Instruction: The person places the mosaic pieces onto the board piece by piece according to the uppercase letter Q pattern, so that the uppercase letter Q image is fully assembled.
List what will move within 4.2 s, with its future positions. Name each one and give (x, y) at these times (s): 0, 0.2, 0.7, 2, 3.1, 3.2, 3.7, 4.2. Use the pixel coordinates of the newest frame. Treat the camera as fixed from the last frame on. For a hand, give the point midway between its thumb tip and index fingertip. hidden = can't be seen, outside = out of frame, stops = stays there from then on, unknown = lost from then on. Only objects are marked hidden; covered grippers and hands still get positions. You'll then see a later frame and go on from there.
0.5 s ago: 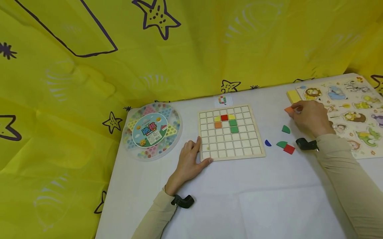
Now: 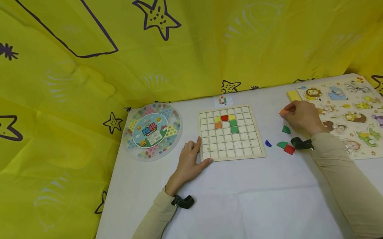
orange square tile: (284, 113) (281, 113) (264, 113) (221, 131) stops
right hand: (289, 112) (286, 112) (267, 112) (225, 131) (225, 131) (228, 130) (259, 127) (281, 138)

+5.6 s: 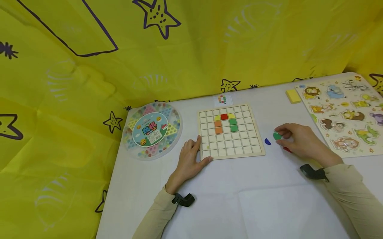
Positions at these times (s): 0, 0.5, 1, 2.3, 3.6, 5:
green quarter-circle tile: (277, 136) (280, 134) (280, 130) (230, 130) (220, 137) (220, 137)
right hand: (280, 137) (284, 135) (284, 131) (233, 133) (223, 138) (283, 145)

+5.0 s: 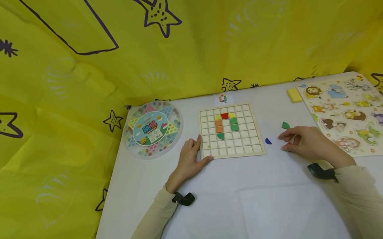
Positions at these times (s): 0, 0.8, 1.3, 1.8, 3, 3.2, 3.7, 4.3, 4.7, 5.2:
red square tile: (288, 145) (288, 148) (278, 140) (257, 137) (229, 135) stops
right hand: (284, 144) (294, 149) (282, 141) (261, 139) (235, 137) (235, 137) (234, 136) (270, 126) (288, 125) (285, 123)

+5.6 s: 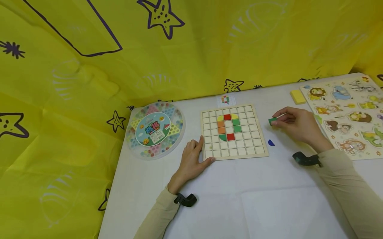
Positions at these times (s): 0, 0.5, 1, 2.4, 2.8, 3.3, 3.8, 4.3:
green quarter-circle tile: (273, 121) (251, 129) (240, 135) stops
blue semicircle tile: (271, 143) (271, 143) (271, 143) (271, 143) (270, 142) (269, 136) (258, 134) (243, 140)
right hand: (277, 121) (256, 130) (245, 136) (275, 141) (273, 144) (273, 138) (262, 136) (248, 144)

